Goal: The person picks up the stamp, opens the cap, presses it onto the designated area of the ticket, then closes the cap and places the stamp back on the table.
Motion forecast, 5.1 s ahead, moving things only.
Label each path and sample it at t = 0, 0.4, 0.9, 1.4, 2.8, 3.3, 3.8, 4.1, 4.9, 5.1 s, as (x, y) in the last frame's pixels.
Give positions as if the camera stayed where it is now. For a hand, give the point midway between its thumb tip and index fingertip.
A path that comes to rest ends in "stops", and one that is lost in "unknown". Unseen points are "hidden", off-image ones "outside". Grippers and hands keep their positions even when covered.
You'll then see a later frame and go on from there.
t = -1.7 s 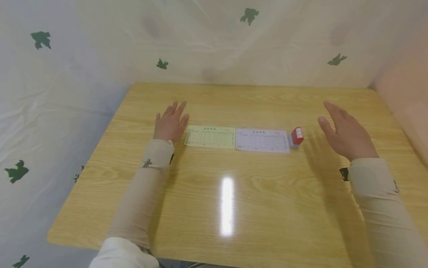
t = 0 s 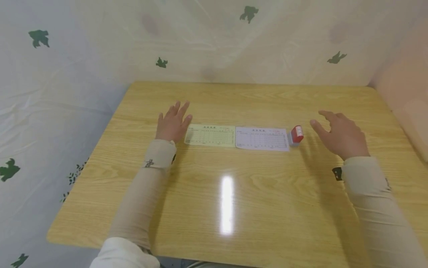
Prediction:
right hand: (316, 117) (313, 120) (310, 121) (308, 122) (302, 129) (300, 131) (299, 133) stops

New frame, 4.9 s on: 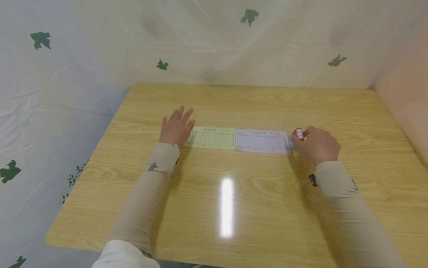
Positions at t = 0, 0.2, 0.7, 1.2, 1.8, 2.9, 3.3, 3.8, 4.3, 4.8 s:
translucent grey stamp cap: (291, 144) (291, 144) (291, 145) (291, 145) (291, 145) (291, 144) (291, 144) (292, 142) (291, 138) (291, 134)
right hand: (298, 138) (298, 138) (298, 139) (298, 139) (299, 140) (300, 139) (300, 138) (300, 136) (301, 133) (301, 130)

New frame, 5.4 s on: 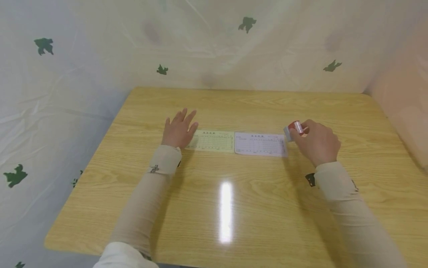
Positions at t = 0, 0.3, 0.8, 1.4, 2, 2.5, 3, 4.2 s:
red and grey stamp: (294, 129) (294, 128) (292, 126) (289, 125) (287, 124) (284, 123) (282, 122) hidden
translucent grey stamp cap: (287, 135) (286, 134) (284, 131) (281, 130) (278, 129) (275, 127) (273, 126) hidden
right hand: (296, 130) (296, 129) (295, 127) (293, 126) (289, 124) (286, 123) (284, 122) unknown

